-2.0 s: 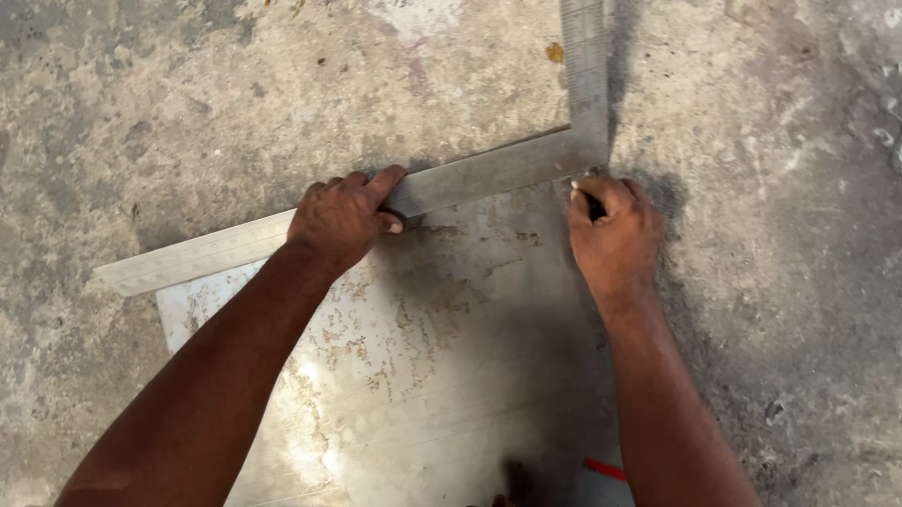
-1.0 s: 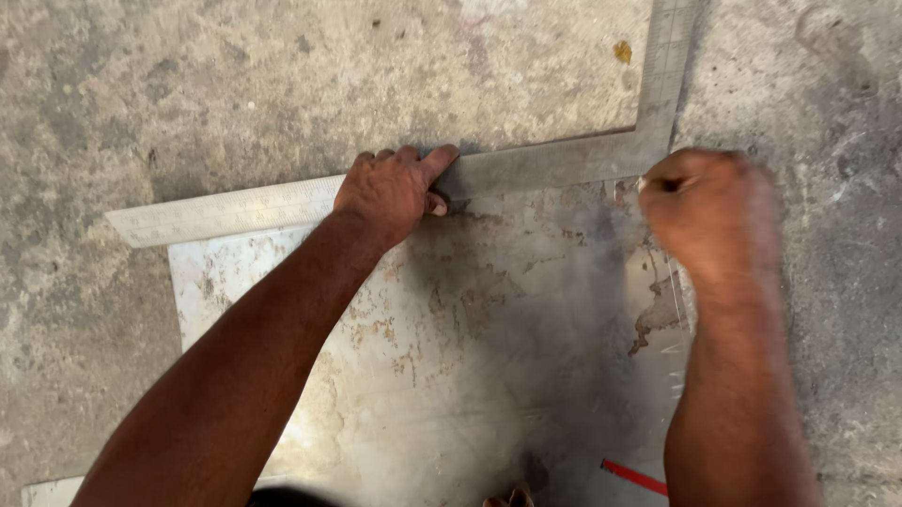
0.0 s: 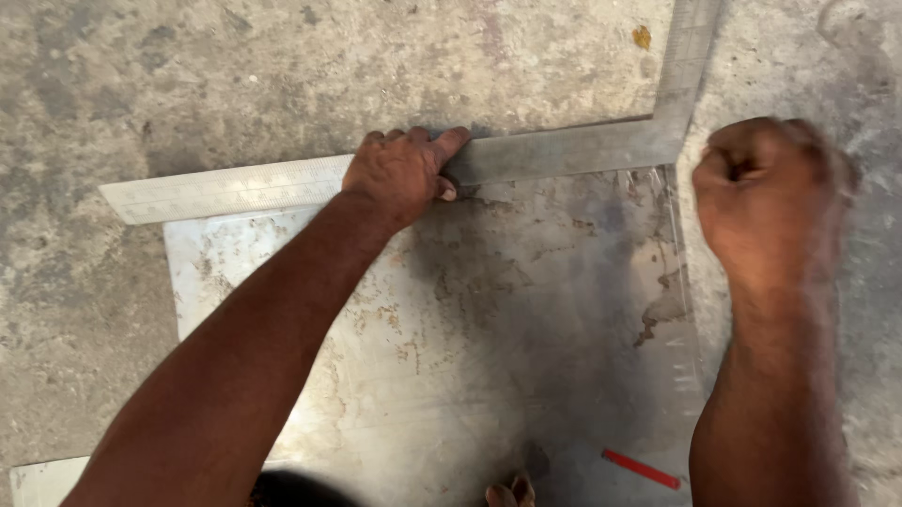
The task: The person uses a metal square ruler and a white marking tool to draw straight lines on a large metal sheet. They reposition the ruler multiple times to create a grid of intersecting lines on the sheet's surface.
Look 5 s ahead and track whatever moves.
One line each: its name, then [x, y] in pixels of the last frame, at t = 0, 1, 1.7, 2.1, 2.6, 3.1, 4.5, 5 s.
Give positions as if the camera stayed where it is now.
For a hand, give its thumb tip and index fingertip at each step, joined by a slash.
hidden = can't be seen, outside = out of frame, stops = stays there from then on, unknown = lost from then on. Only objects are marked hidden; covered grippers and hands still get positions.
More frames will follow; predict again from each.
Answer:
L-shaped metal square ruler: [482, 159] [511, 440] [516, 436] [514, 442] [511, 446] [515, 444] [519, 453] [520, 454]
small white chalk piece: [708, 151] outside outside outside [713, 468] [709, 459] [680, 469] [673, 468]
left hand: [454, 190]/[457, 140] [476, 484]/[471, 409] [472, 480]/[474, 403] [475, 487]/[476, 412] [475, 488]/[477, 415] [475, 490]/[478, 416] [480, 496]/[481, 423] [478, 496]/[483, 425]
right hand: [721, 167]/[710, 165] outside outside outside [687, 470]/[691, 459] [683, 462]/[688, 453] [663, 472]/[666, 467] [660, 477]/[660, 477]

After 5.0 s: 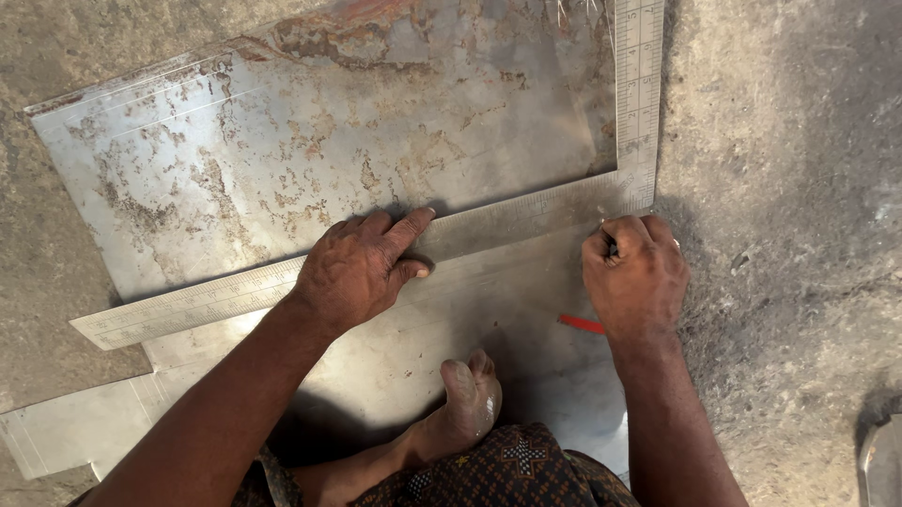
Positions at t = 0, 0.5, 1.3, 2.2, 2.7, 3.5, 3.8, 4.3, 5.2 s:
L-shaped metal square ruler: [465, 232] [466, 234] [465, 236] [438, 246] [438, 265] [448, 254] stops
small white chalk piece: [603, 223] [634, 224] [601, 230] [588, 280] stops
red scribing blade: [586, 325] [586, 325] [586, 325] [593, 318] [613, 279] [582, 258] [581, 253] stops
left hand: [426, 273]/[426, 211] [426, 276]/[426, 214] [427, 275]/[425, 214] [400, 299]/[393, 215] [408, 312]/[402, 240] [408, 302]/[398, 230] stops
right hand: [608, 235]/[608, 235] [642, 232]/[644, 222] [616, 238]/[615, 229] [603, 329]/[606, 319] [620, 292]/[626, 284] [589, 267]/[597, 256] stops

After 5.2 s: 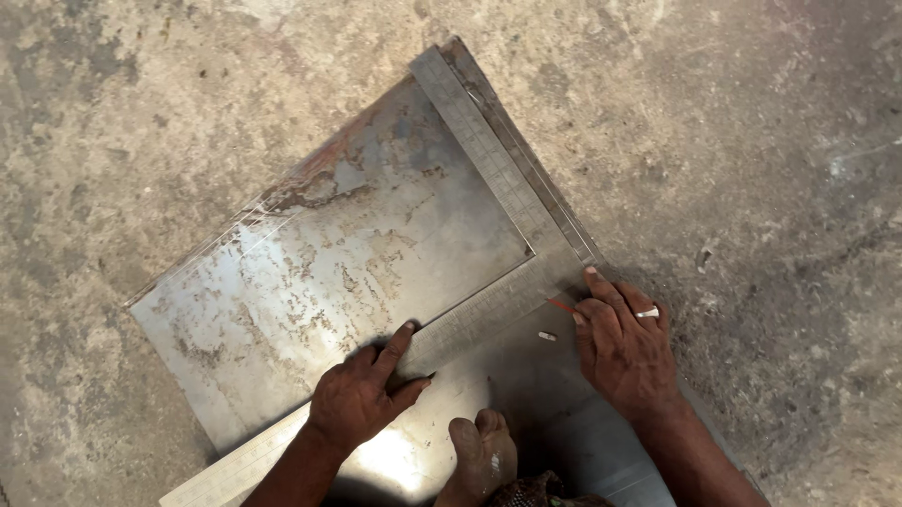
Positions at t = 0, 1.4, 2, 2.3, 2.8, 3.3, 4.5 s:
L-shaped metal square ruler: [450, 335] [450, 335] [457, 345] [462, 347] [462, 347] [463, 345] [459, 351]
red scribing blade: [564, 306] [599, 282] [507, 91] [480, 72] [479, 73] [509, 126] [479, 69]
left hand: [427, 388]/[408, 323] [429, 392]/[414, 325] [435, 399]/[421, 330] [436, 402]/[423, 333] [436, 406]/[422, 335] stops
right hand: [578, 316]/[585, 305] [611, 294]/[617, 294] [525, 103]/[519, 91] [502, 91]/[491, 73] [499, 95]/[479, 61] [535, 142]/[514, 120] [504, 85]/[487, 64]

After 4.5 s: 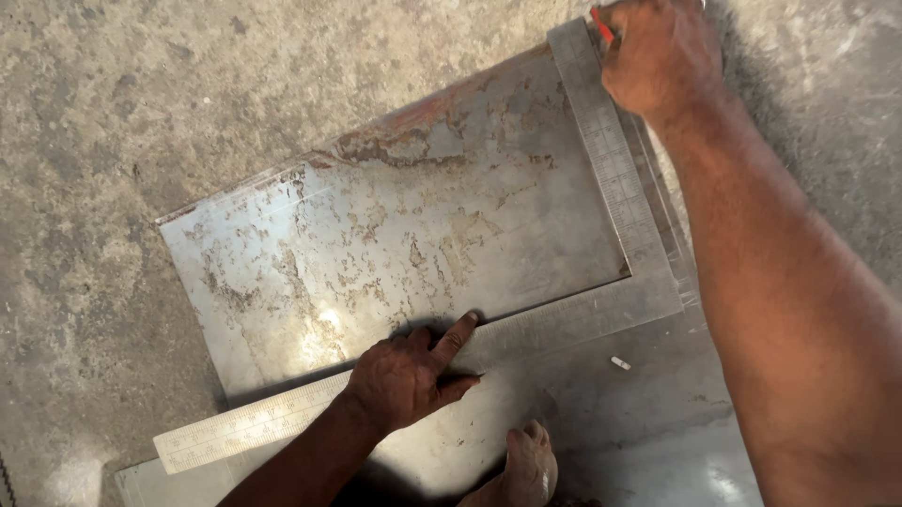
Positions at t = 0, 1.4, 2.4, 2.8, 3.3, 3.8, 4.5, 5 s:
L-shaped metal square ruler: [510, 335] [489, 342] [493, 338] [496, 333] [498, 332] [502, 331] [509, 339] [513, 335]
red scribing blade: [603, 28] [640, 346] [640, 336] [636, 339] [639, 335] [677, 271] [591, 39] [658, 216]
left hand: [474, 390]/[473, 315] [456, 387]/[449, 318] [458, 388]/[455, 316] [460, 385]/[457, 313] [462, 384]/[460, 309] [464, 386]/[463, 313] [471, 392]/[470, 316] [474, 390]/[475, 318]
right hand: [620, 54]/[607, 25] [652, 353]/[657, 342] [649, 348]/[655, 339] [649, 349]/[656, 338] [652, 349]/[658, 338] [688, 281]/[694, 284] [606, 57]/[596, 41] [674, 249]/[660, 216]

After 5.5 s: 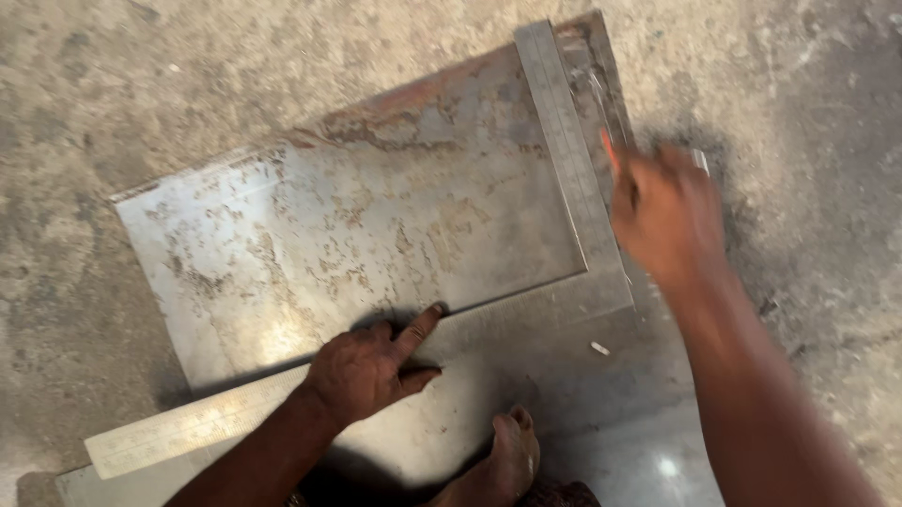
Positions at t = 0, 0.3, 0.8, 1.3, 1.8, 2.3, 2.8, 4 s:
L-shaped metal square ruler: [474, 328] [476, 327] [476, 326] [412, 352] [442, 314] [443, 307] [442, 305] [438, 291]
red scribing blade: [609, 148] [565, 28] [651, 304] [449, 359] [463, 314] [462, 311] [459, 302] [467, 287]
left hand: [436, 383]/[438, 305] [438, 379]/[438, 305] [432, 380]/[433, 302] [403, 393]/[379, 325] [189, 412]/[166, 376] [183, 408]/[160, 367] [185, 407]/[163, 367] [176, 408]/[151, 365]
right hand: [630, 175]/[614, 146] [584, 54]/[574, 46] [653, 320]/[642, 284] [450, 366]/[443, 317] [479, 323]/[470, 284] [480, 324]/[471, 281] [482, 309]/[475, 275] [471, 309]/[478, 258]

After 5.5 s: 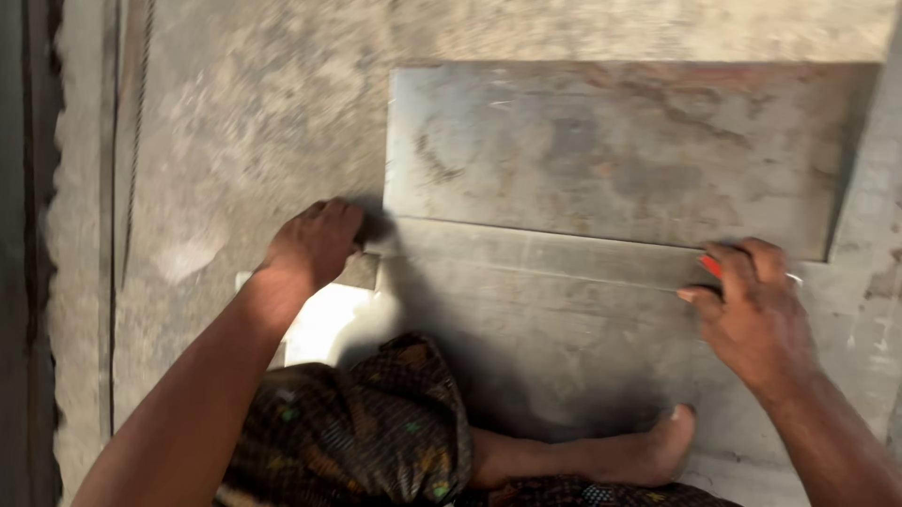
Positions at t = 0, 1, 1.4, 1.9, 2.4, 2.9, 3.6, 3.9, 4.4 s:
L-shaped metal square ruler: [662, 266] [602, 252] [611, 250] [641, 264] [635, 257] [625, 261] [554, 260] [574, 257] [673, 267]
small white chalk piece: [871, 395] [871, 395] [871, 395] [803, 387] [753, 381] [604, 344] [428, 301] [431, 282] [460, 239]
red scribing blade: [712, 266] [686, 249] [687, 248] [693, 276] [657, 318] stops
left hand: [357, 249]/[346, 220] [341, 244]/[330, 211] [337, 250]/[325, 215] [355, 252]/[344, 225] [359, 243]/[352, 211] [364, 251]/[368, 221] [377, 257]/[378, 206] [366, 247]/[374, 217] [370, 257]/[359, 231]
right hand: [686, 295]/[713, 251] [670, 282]/[701, 238] [673, 281]/[701, 240] [669, 291]/[699, 248] [763, 369]/[776, 366] [820, 374]/[834, 375] [484, 299]/[480, 287] [482, 283]/[481, 270] [475, 249]/[473, 243]

